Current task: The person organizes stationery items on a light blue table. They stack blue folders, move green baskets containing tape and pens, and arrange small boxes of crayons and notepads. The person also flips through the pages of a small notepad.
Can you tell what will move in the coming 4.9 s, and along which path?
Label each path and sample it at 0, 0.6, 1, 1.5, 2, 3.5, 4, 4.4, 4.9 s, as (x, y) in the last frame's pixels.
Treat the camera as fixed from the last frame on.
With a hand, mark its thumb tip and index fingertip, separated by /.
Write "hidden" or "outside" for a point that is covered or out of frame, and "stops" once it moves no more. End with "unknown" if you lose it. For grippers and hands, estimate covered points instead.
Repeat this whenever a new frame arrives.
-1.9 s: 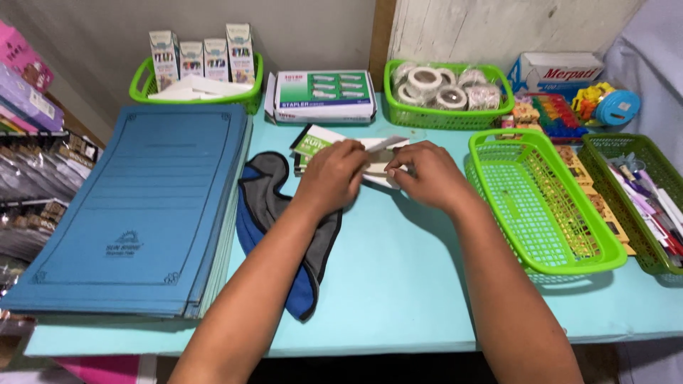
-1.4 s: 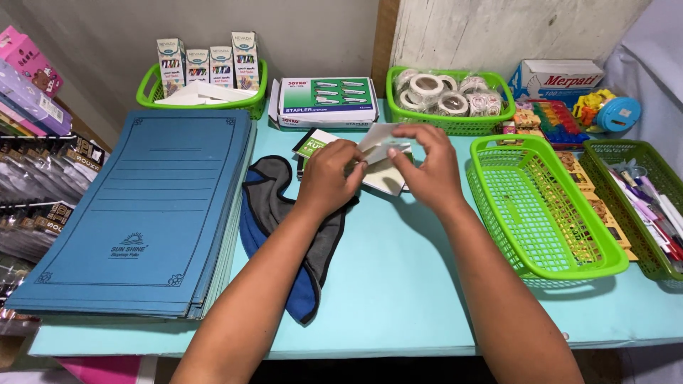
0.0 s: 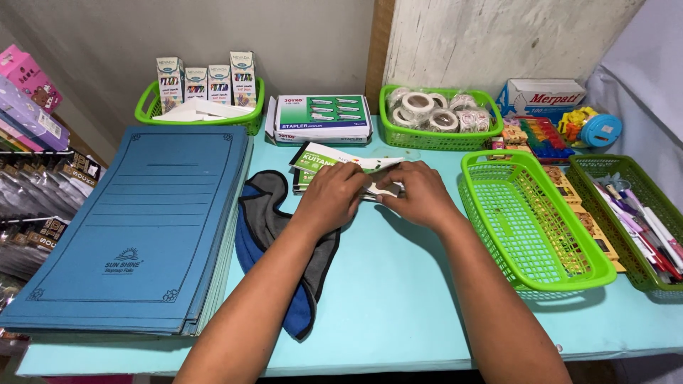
left hand: (359, 195)/(365, 183) (361, 185)/(362, 179) (329, 156)/(326, 153) (350, 174)/(350, 163) (355, 177)/(353, 171) (342, 164)/(339, 157) (336, 169)/(343, 161) (369, 197)/(364, 183) (329, 157)/(318, 145)
right hand: (382, 200)/(383, 187) (384, 191)/(385, 182) (383, 188)/(395, 175) (385, 189)/(388, 183) (384, 172)/(390, 153) (385, 169)/(402, 141) (380, 199)/(383, 188) (380, 178)/(385, 176) (388, 174)/(401, 146)

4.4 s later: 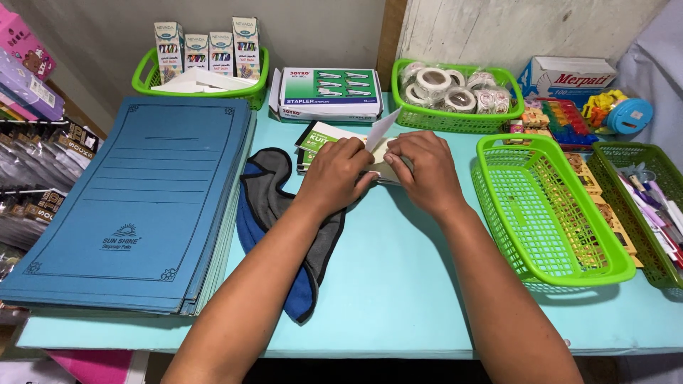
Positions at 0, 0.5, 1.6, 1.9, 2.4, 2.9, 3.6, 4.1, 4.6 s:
left hand: (373, 178)/(369, 163) (333, 134)/(321, 121) (362, 159)/(357, 154) (338, 135)/(327, 140) (336, 132)/(327, 138) (373, 168)/(366, 150) (329, 132)/(321, 122) (355, 162)/(367, 150) (371, 169)/(368, 159)
right hand: (387, 158)/(392, 157) (395, 154)/(411, 124) (389, 151)/(399, 132) (392, 175)/(406, 161) (393, 191)/(395, 175) (388, 158)/(393, 155) (376, 205)/(388, 176) (384, 177)/(388, 172) (381, 166)/(389, 151)

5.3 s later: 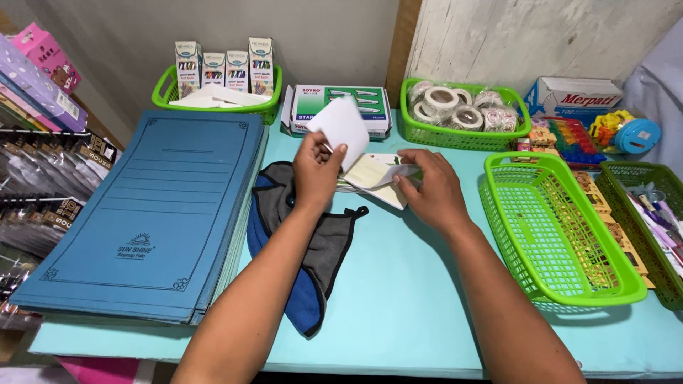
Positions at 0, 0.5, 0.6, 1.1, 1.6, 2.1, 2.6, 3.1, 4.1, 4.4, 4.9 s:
left hand: (344, 147)/(332, 141) (371, 177)/(370, 171) (377, 187)/(382, 178) (376, 181)/(376, 173) (350, 150)/(340, 157) (339, 146)/(319, 134) (362, 171)/(362, 160) (377, 189)/(376, 172) (328, 144)/(308, 132) (350, 159)/(349, 153) (370, 174)/(369, 162)
right hand: (397, 179)/(405, 148) (407, 178)/(403, 171) (407, 181)/(404, 173) (404, 183)/(406, 172) (396, 179)/(399, 146) (405, 183)/(400, 173) (399, 181)/(404, 168) (405, 183)/(403, 170) (405, 174)/(403, 166) (407, 171)/(405, 163) (407, 166)/(410, 154)

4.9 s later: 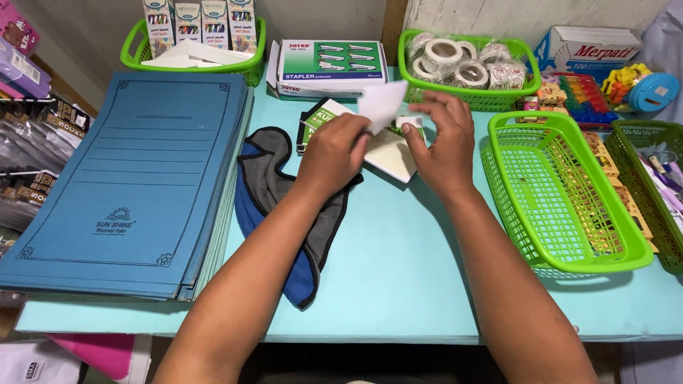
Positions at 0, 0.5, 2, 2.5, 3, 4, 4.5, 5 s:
small green-covered receipt notepad: (363, 139) (348, 127) (375, 128) (378, 128) (378, 126) (378, 128) (380, 131) (371, 129)
left hand: (367, 138)/(366, 125) (299, 96)/(273, 68) (361, 163)/(358, 119) (370, 167)/(371, 123) (389, 185)/(390, 172) (379, 179)/(375, 137) (379, 169)/(373, 124) (354, 157)/(333, 130)
right hand: (408, 129)/(411, 116) (379, 169)/(379, 146) (409, 138)/(462, 115) (412, 137)/(445, 122) (389, 134)/(390, 100) (411, 137)/(428, 121) (404, 124)/(423, 80) (416, 139)/(457, 125)

